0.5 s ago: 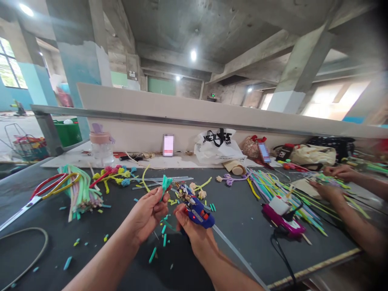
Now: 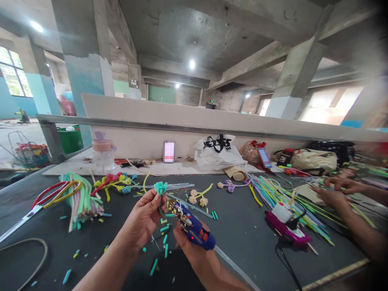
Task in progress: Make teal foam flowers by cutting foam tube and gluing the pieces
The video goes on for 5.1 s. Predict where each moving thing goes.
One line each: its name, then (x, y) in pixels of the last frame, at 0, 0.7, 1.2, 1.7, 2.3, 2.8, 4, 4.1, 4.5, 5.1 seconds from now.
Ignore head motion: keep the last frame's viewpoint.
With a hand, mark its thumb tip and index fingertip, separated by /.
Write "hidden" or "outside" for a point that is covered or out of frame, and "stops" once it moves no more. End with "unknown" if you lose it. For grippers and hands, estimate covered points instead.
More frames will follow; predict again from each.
teal foam flower with stem: (161, 192) (164, 198) (166, 199) (164, 197) (165, 198) (182, 214) (186, 216) (185, 216) (183, 217) (175, 223)
blue hot glue gun: (194, 229) (197, 225) (196, 224) (194, 223) (202, 219) hidden (205, 206) (204, 205) (202, 207) (194, 211)
left hand: (162, 196)/(163, 195) (166, 197)/(166, 198) (167, 199)/(166, 199) (168, 198)/(164, 200) (168, 198)/(169, 199) (184, 212)/(183, 224) (160, 224)/(163, 226) unknown
right hand: (175, 228)/(176, 234) (177, 222)/(175, 225) (176, 222)/(179, 235) (175, 222)/(178, 232) (184, 217)/(181, 218) unknown

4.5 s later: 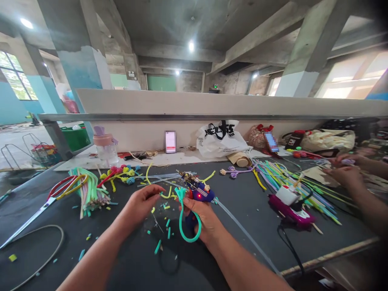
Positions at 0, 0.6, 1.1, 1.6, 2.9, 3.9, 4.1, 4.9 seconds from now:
teal foam flower with stem: (181, 202) (174, 208) (174, 209) (174, 209) (176, 208) (182, 202) (182, 202) (184, 205)
blue hot glue gun: (200, 192) (192, 196) (192, 197) (192, 197) (194, 197) (199, 192) stops
left hand: (161, 196)/(164, 193) (168, 199)/(169, 202) (168, 200)/(169, 204) (168, 200)/(169, 206) (170, 202)/(170, 180) (163, 198)/(163, 204) (162, 213)/(168, 217) (169, 207)/(172, 203)
right hand: (184, 199)/(186, 195) (175, 205)/(179, 202) (175, 206)/(178, 205) (175, 207)/(179, 205) (177, 206)/(181, 202) (184, 199)/(186, 196) (184, 200)/(186, 197) (185, 202)/(185, 200)

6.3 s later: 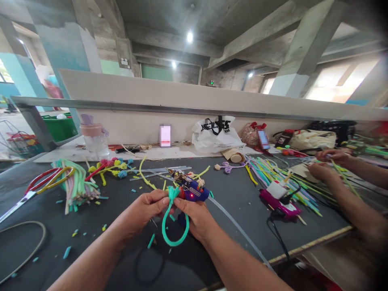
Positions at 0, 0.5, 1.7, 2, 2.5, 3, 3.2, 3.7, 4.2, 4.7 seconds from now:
teal foam flower with stem: (172, 200) (163, 191) (154, 185) (153, 184) (154, 185) (153, 184) (159, 188) (174, 199) (154, 183) (155, 183)
blue hot glue gun: (195, 191) (195, 189) (183, 201) (183, 199) (184, 200) (192, 198) (198, 190) (195, 190) (187, 199) (184, 200)
left hand: (172, 200)/(178, 200) (167, 190)/(167, 191) (159, 183)/(152, 184) (159, 183)/(152, 184) (160, 184)/(153, 185) (157, 183)/(152, 185) (162, 186)/(158, 189) (176, 197)/(175, 205) (159, 182)/(153, 187) (158, 183)/(153, 187)
right hand: (175, 200)/(172, 198) (178, 192)/(177, 191) (166, 206)/(171, 211) (167, 204)/(170, 209) (167, 203)/(170, 210) (174, 202)/(172, 203) (184, 190)/(183, 191) (177, 195)/(178, 191) (170, 204)/(172, 209) (167, 206)/(170, 209)

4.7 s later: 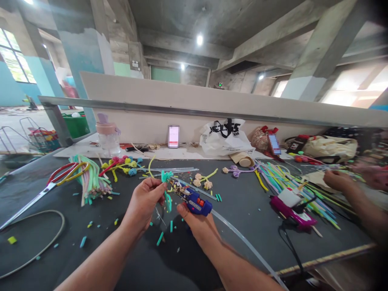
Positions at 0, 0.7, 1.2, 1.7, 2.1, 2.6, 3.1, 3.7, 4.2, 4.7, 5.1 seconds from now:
teal foam flower with stem: (166, 183) (185, 200) (188, 199) (185, 202) (181, 206) (179, 209) (178, 210) (180, 205) stops
blue hot glue gun: (195, 201) (205, 193) (208, 188) (205, 190) (200, 192) (199, 194) (197, 195) (200, 193) (199, 195) (203, 194) (202, 194)
left hand: (169, 182)/(163, 186) (187, 199)/(183, 207) (159, 233)/(159, 235) (173, 208)/(171, 205) (177, 198)/(176, 203) (175, 197)/(174, 202) (174, 197)/(174, 201) (175, 199)/(177, 190) (173, 203)/(173, 183) (176, 201)/(174, 182) (177, 203)/(175, 186)
right hand: (178, 205)/(180, 209) (188, 196)/(186, 193) (193, 193)/(195, 191) (189, 198)/(191, 194) (184, 201)/(187, 199) (181, 204)/(183, 202) (180, 206)/(182, 204) (183, 202)/(185, 201) (181, 206)/(183, 202) (186, 202)/(187, 198) (184, 203)/(184, 198)

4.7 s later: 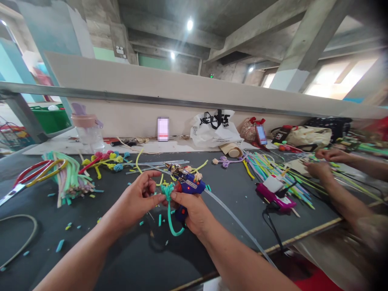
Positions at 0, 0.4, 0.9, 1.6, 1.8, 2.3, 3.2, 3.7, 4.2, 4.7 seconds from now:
teal foam flower with stem: (168, 198) (167, 198) (166, 198) (165, 196) (163, 197) (163, 202) (166, 193) (149, 177) (146, 177) (144, 177)
blue hot glue gun: (190, 185) (190, 185) (188, 187) (186, 188) (184, 190) (181, 192) (186, 185) (192, 186) (190, 189) (187, 191)
left hand: (163, 194)/(161, 175) (164, 196)/(162, 179) (164, 198)/(163, 179) (167, 198)/(165, 183) (169, 201)/(168, 189) (166, 192)/(164, 197) (168, 194)/(168, 203) (153, 174)/(155, 174) (151, 174)/(148, 175) (147, 175)/(144, 176)
right hand: (172, 194)/(174, 190) (170, 196)/(172, 191) (169, 197)/(169, 192) (168, 197)/(169, 192) (162, 201)/(163, 197) (162, 204)/(163, 200) (167, 195)/(168, 191) (172, 189)/(173, 187) (170, 192)/(170, 192) (166, 196)/(167, 196)

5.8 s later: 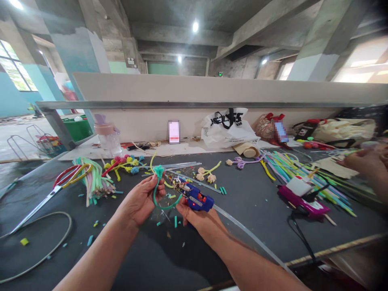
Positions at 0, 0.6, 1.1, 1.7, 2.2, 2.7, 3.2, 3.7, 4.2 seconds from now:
teal foam flower with stem: (158, 179) (160, 180) (162, 180) (161, 180) (161, 181) (161, 181) (160, 180) (164, 183) (176, 186)
blue hot glue gun: (196, 198) (195, 199) (195, 198) (194, 198) (196, 197) (196, 197) (201, 195) (206, 190) (211, 193)
left hand: (157, 178)/(161, 178) (160, 180)/(164, 178) (161, 180)/(165, 178) (162, 178)/(164, 178) (161, 179)/(164, 179) (162, 180)/(165, 179) (161, 179)/(163, 178) (165, 182)/(167, 181) (179, 184)/(179, 186)
right hand: (175, 204)/(180, 206) (175, 204)/(179, 206) (176, 203)/(180, 209) (178, 203)/(184, 215) (179, 201)/(183, 210) (178, 201)/(185, 214) (183, 198)/(183, 208) (190, 190)/(188, 198) (192, 193)/(191, 196)

